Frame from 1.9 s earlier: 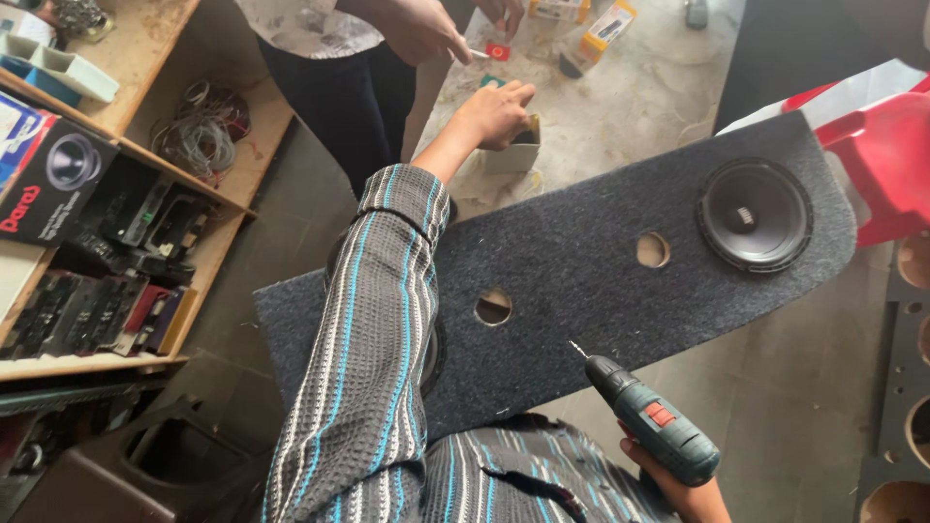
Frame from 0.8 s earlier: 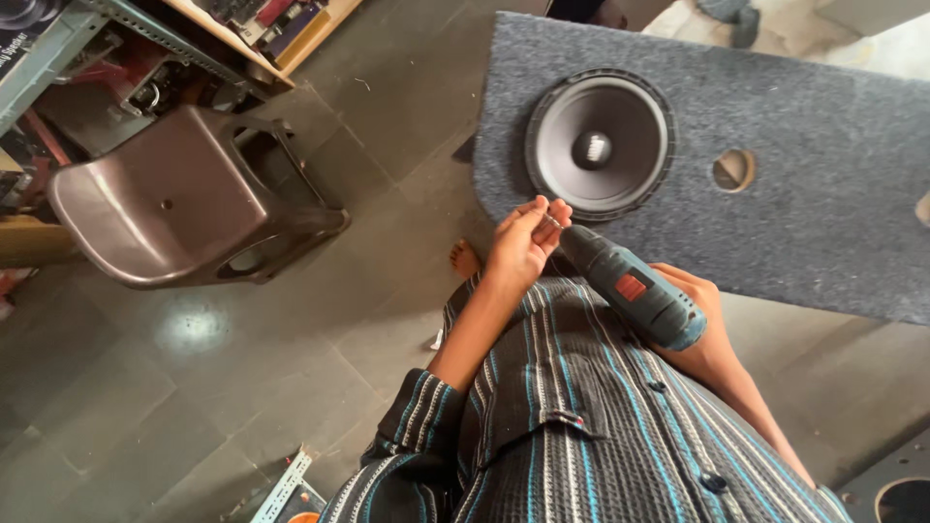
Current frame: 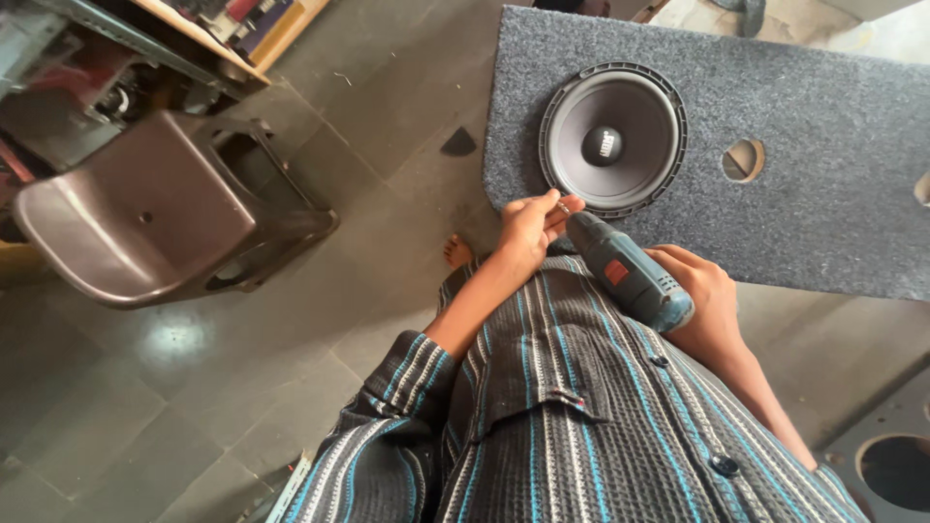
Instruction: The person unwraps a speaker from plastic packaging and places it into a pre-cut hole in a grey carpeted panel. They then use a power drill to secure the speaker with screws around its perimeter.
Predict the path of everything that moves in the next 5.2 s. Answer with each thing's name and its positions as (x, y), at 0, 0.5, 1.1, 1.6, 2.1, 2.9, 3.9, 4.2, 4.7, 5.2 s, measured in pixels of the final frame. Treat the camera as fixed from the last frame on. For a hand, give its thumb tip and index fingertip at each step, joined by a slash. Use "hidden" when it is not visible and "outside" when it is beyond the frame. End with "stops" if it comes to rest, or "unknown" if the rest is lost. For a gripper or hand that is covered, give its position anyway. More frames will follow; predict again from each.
teal cordless drill: (629, 273) (626, 269) (624, 271) (651, 239) (641, 259) (647, 258) (655, 253) (663, 242) (651, 261) (644, 260)
left hand: (553, 191)/(562, 198) (551, 212)/(532, 200) (540, 191)/(496, 167) (544, 177)/(483, 154) (557, 207)/(566, 201) (563, 205)/(565, 204) (574, 198)/(574, 191) stops
right hand: (640, 289)/(634, 257) (635, 292)/(632, 253) (638, 289)/(636, 260) (642, 281)/(646, 253) (651, 279)/(651, 258) (655, 281)/(654, 252) (655, 282)/(661, 259) (655, 276)/(657, 253) (661, 281)/(664, 261) (654, 282)/(653, 253)

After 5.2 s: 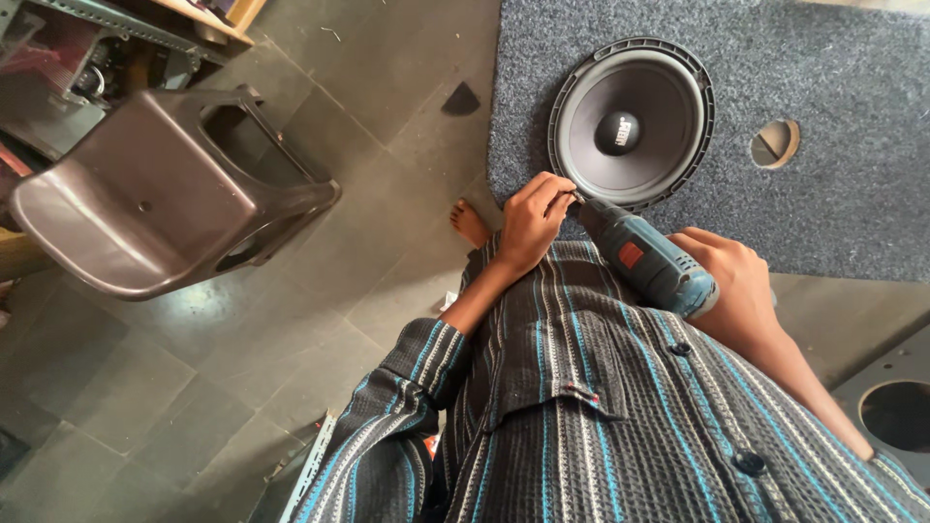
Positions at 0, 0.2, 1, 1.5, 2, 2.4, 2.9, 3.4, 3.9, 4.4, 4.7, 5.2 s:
left hand: (570, 193)/(570, 187) (569, 193)/(570, 188) (553, 173)/(491, 160) (577, 199)/(571, 188) (574, 196)/(569, 195) (564, 199)/(541, 165) (573, 191)/(567, 187) (573, 190)/(567, 188) (534, 165)/(492, 141) (522, 152)/(501, 161) (520, 151)/(501, 165) (518, 151)/(493, 165)
right hand: (659, 285)/(658, 253) (659, 284)/(659, 253) (666, 274)/(671, 260) (673, 281)/(678, 265) (658, 287)/(658, 254) (660, 277)/(658, 250) (667, 275)/(668, 255) (665, 274)/(668, 259) (666, 268)/(672, 256) (651, 271)/(659, 253) stops

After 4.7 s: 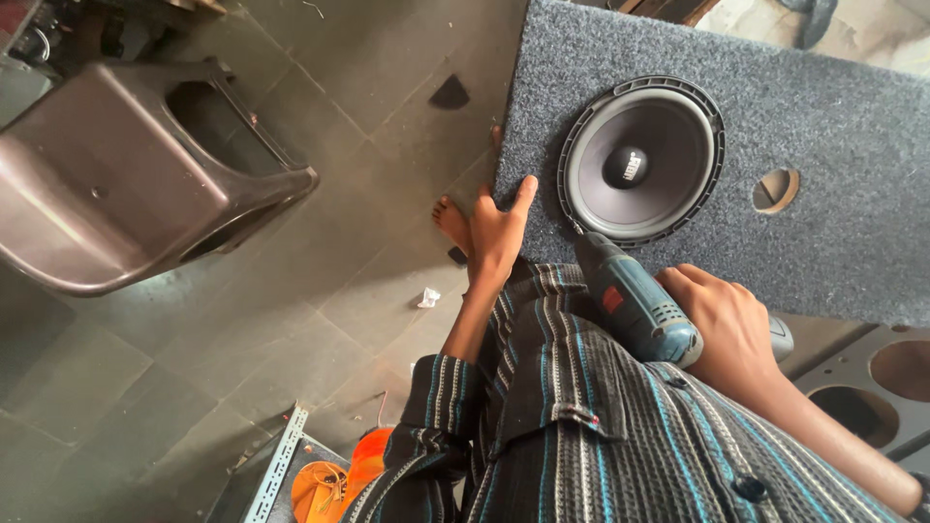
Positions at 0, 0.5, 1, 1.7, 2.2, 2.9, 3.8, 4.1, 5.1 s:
teal cordless drill: (639, 301) (641, 297) (621, 309) (778, 249) (792, 212) (799, 193) stops
small metal screw: hidden hidden hidden hidden hidden (572, 219) (585, 208) (582, 208) (581, 198)
left hand: (532, 178)/(507, 185) (529, 178)/(499, 184) (564, 253)/(586, 234) (576, 231)/(572, 229) (566, 216)/(570, 218) (559, 207)/(558, 218) (488, 185)/(495, 179) (493, 183)/(504, 192) (490, 177)/(502, 185)
right hand: (653, 318)/(657, 295) (654, 322)/(657, 296) (648, 339)/(651, 303) (784, 274)/(822, 265) (759, 246)/(802, 220) (585, 234)/(585, 224) (589, 211)/(589, 205) (586, 209)/(588, 204) (585, 204)/(589, 193)

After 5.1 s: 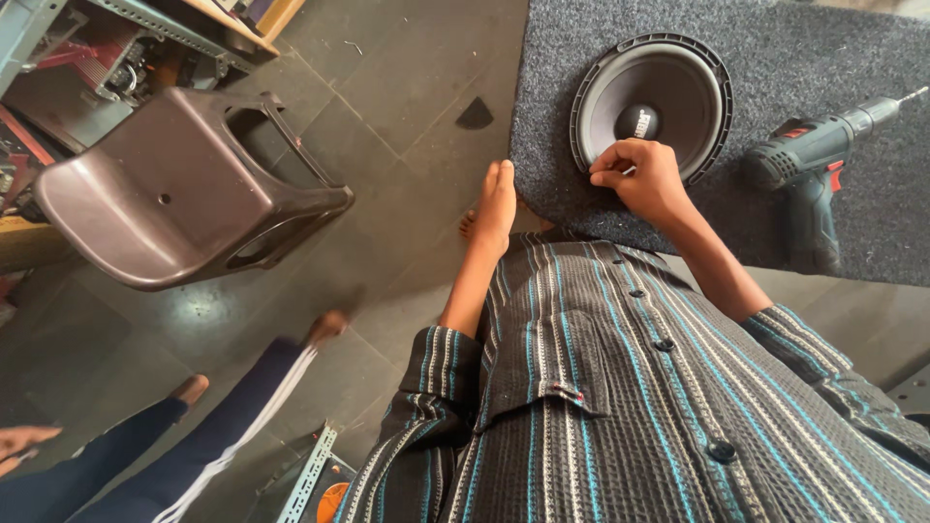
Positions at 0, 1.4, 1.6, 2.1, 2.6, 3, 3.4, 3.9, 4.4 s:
left hand: (503, 164)/(516, 174) (502, 165)/(512, 175) (502, 165)/(512, 174) (498, 162)/(511, 168) (497, 161)/(512, 168) (499, 162)/(513, 170) (502, 162)/(512, 170) (510, 194)/(522, 198) (496, 178)/(507, 173)
right hand: (594, 180)/(598, 169) (587, 174)/(588, 168) (588, 177)/(589, 170) (591, 177)/(591, 172) (588, 174)/(589, 170) (590, 171)/(590, 165) (589, 170)/(589, 167) (605, 206)/(600, 201) (591, 187)/(590, 183)

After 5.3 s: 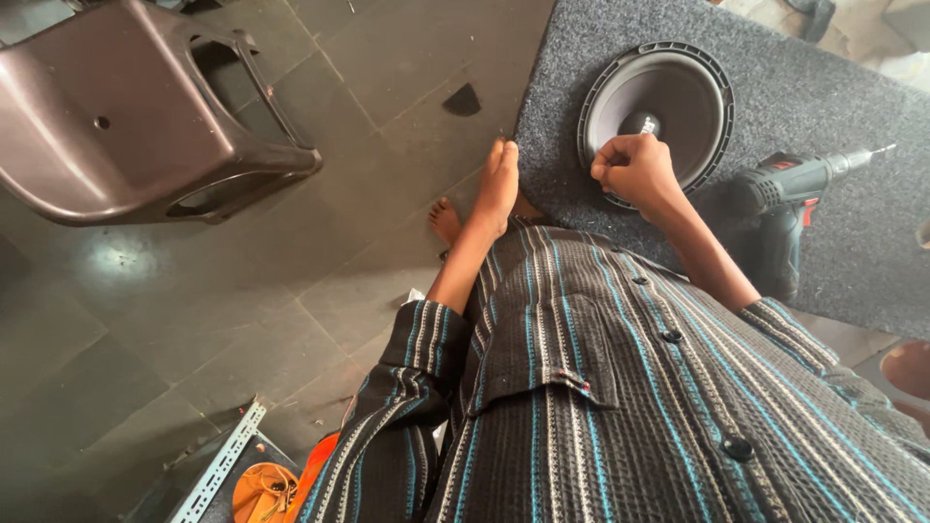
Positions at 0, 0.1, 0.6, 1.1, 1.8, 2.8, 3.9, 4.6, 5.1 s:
left hand: (509, 145)/(514, 153) (509, 146)/(518, 158) (510, 142)/(517, 159) (513, 141)/(522, 154) (517, 140)/(526, 154) (540, 134)/(535, 126) (601, 155)/(605, 141) (595, 137)/(594, 124) (517, 130)/(504, 140)
right hand: (601, 173)/(599, 171) (601, 172)/(599, 170) (602, 173)/(601, 171) (601, 170)/(601, 169) (600, 171)/(601, 166) (600, 164)/(603, 160) (660, 164)/(654, 163) (642, 174)/(639, 170) (591, 164)/(589, 163)

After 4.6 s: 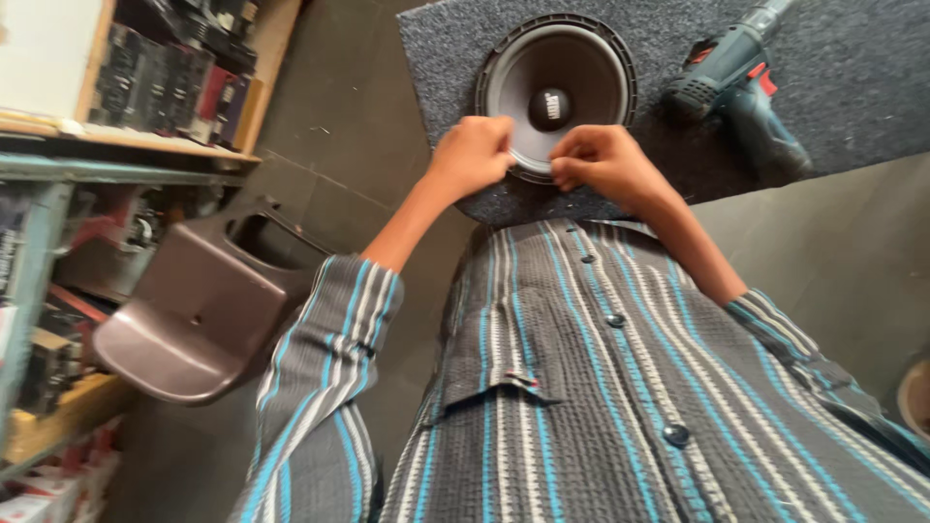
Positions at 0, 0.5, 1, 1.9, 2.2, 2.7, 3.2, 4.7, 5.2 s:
left hand: (505, 152)/(497, 143) (450, 177)/(449, 188) (458, 177)/(448, 183) (458, 178)/(446, 185) (459, 176)/(444, 181) (461, 175)/(452, 182) (463, 177)/(454, 184) (503, 179)/(494, 164) (508, 178)/(500, 173)
right hand: (557, 163)/(555, 160) (515, 175)/(515, 174) (515, 169)/(515, 167) (520, 167)/(520, 165) (518, 168)/(517, 165) (521, 169)/(518, 167) (519, 170)/(519, 166) (520, 162)/(521, 161) (678, 156)/(763, 54)

